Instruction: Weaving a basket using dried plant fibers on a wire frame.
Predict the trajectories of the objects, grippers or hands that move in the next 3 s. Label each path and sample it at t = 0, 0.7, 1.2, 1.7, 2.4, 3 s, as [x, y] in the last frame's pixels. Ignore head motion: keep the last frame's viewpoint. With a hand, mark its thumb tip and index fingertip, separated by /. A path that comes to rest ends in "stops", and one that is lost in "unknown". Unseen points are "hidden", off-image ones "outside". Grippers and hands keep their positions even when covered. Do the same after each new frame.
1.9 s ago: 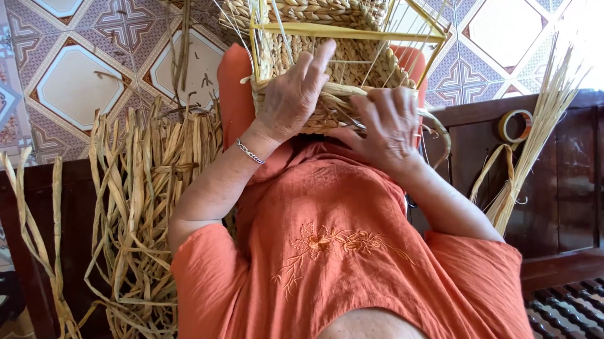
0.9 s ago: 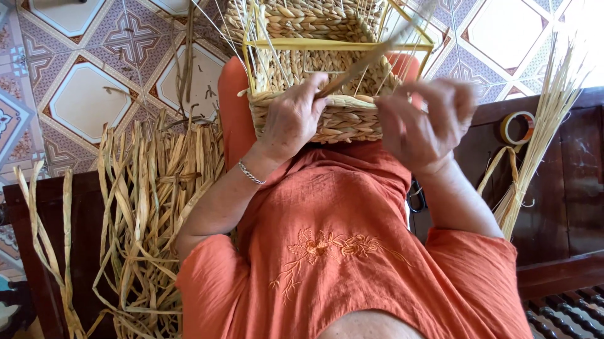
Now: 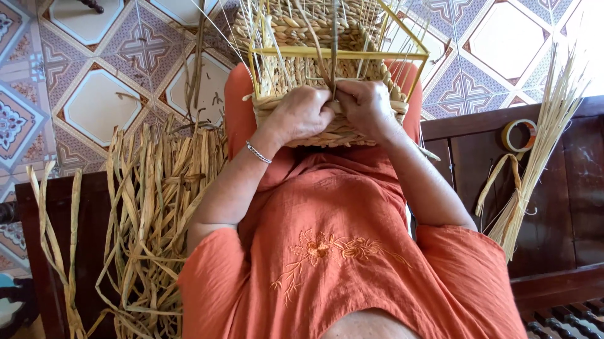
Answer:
woven basket on yellow wire frame: [328, 72] [323, 76] [316, 80] [314, 86] [317, 91] [329, 90]
left hand: [328, 110]/[321, 114] [259, 81]/[254, 80] [255, 80]/[248, 90] [270, 85]/[262, 85] [282, 95]/[272, 91] [209, 205]/[192, 196]
right hand: [336, 92]/[335, 92] [339, 86]/[350, 91] [353, 98]/[361, 80] [376, 90]/[379, 76] [395, 105]/[394, 114] [414, 106]/[407, 117]

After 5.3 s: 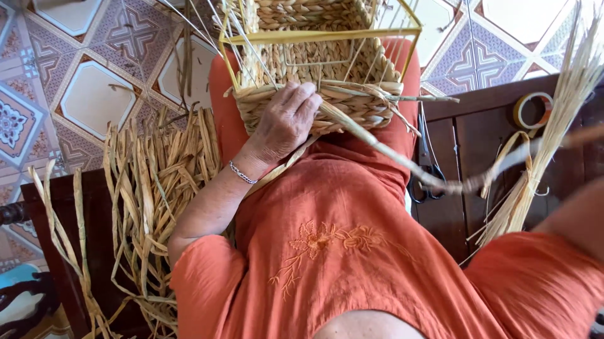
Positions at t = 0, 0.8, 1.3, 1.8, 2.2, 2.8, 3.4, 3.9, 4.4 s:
long dried fiber strand with thin tail: [415, 169] [378, 154] [459, 104] [408, 156] [410, 151] [420, 89] [503, 105] [475, 127] [393, 137]
left hand: [316, 107]/[317, 98] [319, 90]/[324, 80] [333, 94]/[345, 66] [354, 96]/[349, 88] [344, 101]/[335, 100] [354, 73]/[363, 57] [362, 117]/[368, 98] [365, 101]/[360, 94] [363, 86]/[354, 81]
right hand: [553, 46]/[556, 40] [349, 89]/[353, 85] [381, 88]/[386, 87] [378, 79]/[385, 85] [364, 81]/[389, 75] [371, 118]/[385, 100] [384, 87]/[382, 89] [380, 97]/[394, 82] [369, 108]/[396, 108]

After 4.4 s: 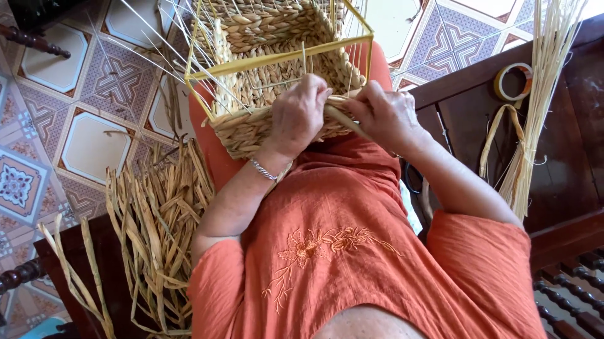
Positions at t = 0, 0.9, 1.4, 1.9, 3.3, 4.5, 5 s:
woven basket on yellow wire frame: [278, 75] [281, 75] [278, 75] [275, 74] [272, 72] [265, 72] [263, 75]
long dried fiber strand with thin tail: [368, 134] [478, 110] [393, 145] [381, 136] [445, 16] [355, 157] [339, 179]
left hand: [330, 90]/[320, 87] [332, 100]/[345, 83] [345, 98]/[340, 85] [343, 83]/[335, 83] [343, 79]/[327, 66] [336, 102]/[335, 96] [353, 89]/[343, 89]
right hand: [339, 110]/[365, 105] [372, 92]/[396, 91] [382, 69]/[395, 67] [358, 94]/[377, 96] [367, 74]/[362, 67] [352, 68]/[348, 71] [363, 69]/[361, 68]

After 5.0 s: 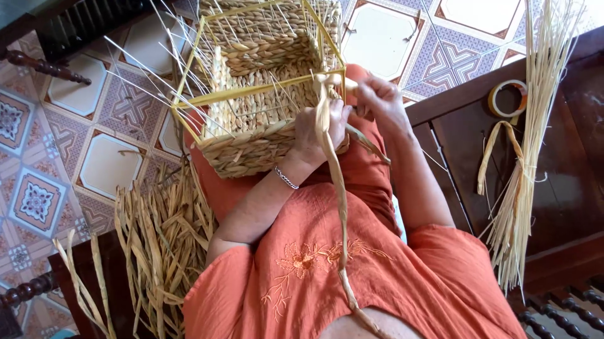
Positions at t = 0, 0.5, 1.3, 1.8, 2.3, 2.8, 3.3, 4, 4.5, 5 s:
woven basket on yellow wire frame: [264, 96] [261, 94] [265, 94] [259, 95] [225, 99] [262, 80] [280, 83] [276, 86] [275, 84] [269, 85]
long dried fiber strand with thin tail: [340, 193] [375, 109] [394, 97] [379, 115] [311, 102] [269, 121] [293, 138] [285, 148] [286, 151] [275, 146]
left hand: [350, 106]/[340, 107] [348, 106]/[339, 111] [349, 97]/[338, 107] [347, 98]/[332, 107] [223, 92]/[215, 114] [156, 101]/[159, 119] [195, 120]/[185, 110] [208, 122]/[213, 117] [231, 128]/[221, 128] [217, 130]/[205, 129]
right hand: [360, 87]/[358, 87] [414, 78]/[397, 78] [367, 126]/[368, 121] [350, 96]/[359, 101] [351, 39]/[356, 40] [382, 12]/[379, 12] [363, 57]/[378, 40] [251, 123]/[243, 111] [217, 100]/[224, 105] [234, 113]/[253, 109]

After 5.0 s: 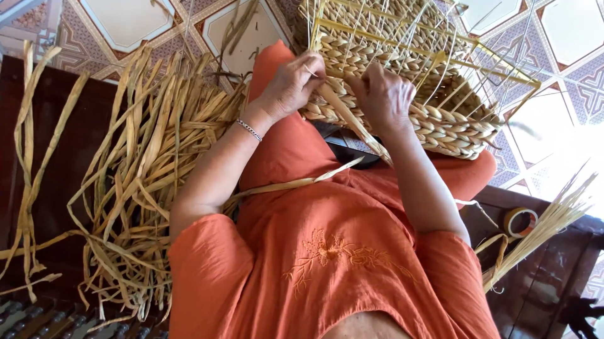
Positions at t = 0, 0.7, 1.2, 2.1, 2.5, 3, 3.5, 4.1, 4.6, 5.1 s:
woven basket on yellow wire frame: [408, 83] [412, 93] [416, 98] [412, 95] [416, 89] [414, 90] [413, 92] [416, 90] stops
long dried fiber strand: [294, 184] [294, 184] [292, 187] [375, 144] [434, 114] [426, 117] [443, 120] [435, 125] [464, 126] [438, 127]
long dried fiber strand with thin tail: [366, 137] [357, 120] [388, 158] [378, 163] [368, 151] [363, 150] [370, 103] [382, 148] [390, 155] [399, 162]
left hand: [325, 80]/[320, 71] [335, 64]/[329, 53] [328, 69]/[323, 65] [330, 74]/[325, 73] [323, 80]/[318, 82] [330, 71]/[326, 64] [337, 73]/[346, 72] [353, 88]/[354, 75] [347, 84]/[353, 75] [345, 81]/[342, 80]
right hand: [350, 77]/[369, 88] [350, 139]/[352, 137] [337, 163]/[342, 164] [531, 68]/[542, 57] [344, 80]/[354, 84] [341, 86]/[348, 85] [373, 103]/[382, 105] [388, 80]/[388, 89] [361, 97]/[367, 101] [352, 89]/[353, 91]

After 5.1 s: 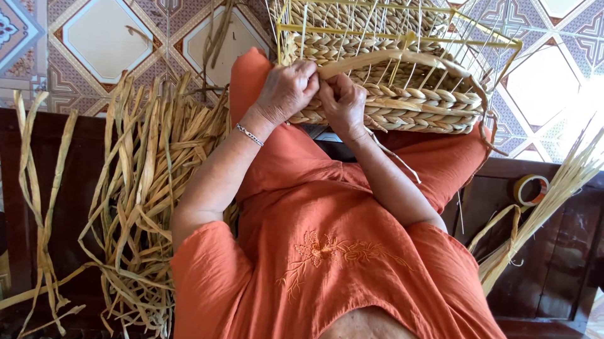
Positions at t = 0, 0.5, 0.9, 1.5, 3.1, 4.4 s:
woven basket on yellow wire frame: [387, 68] [386, 68] [385, 67] [382, 63] [386, 65] [370, 67]
long dried fiber strand: [415, 104] [412, 107] [434, 80] [382, 91] [427, 88] [393, 80]
long dried fiber strand with thin tail: [382, 146] [370, 134] [360, 123] [369, 128] [366, 109] [341, 94]
left hand: [314, 74]/[310, 73] [313, 70]/[308, 66] [306, 82]/[303, 74] [310, 53]/[318, 38] [322, 79]/[321, 77] [316, 63]/[316, 58]
right hand: [324, 80]/[325, 83] [329, 89]/[335, 84] [341, 75]/[364, 75] [381, 98]/[396, 89] [345, 66]/[365, 62] [502, 182]/[502, 186]

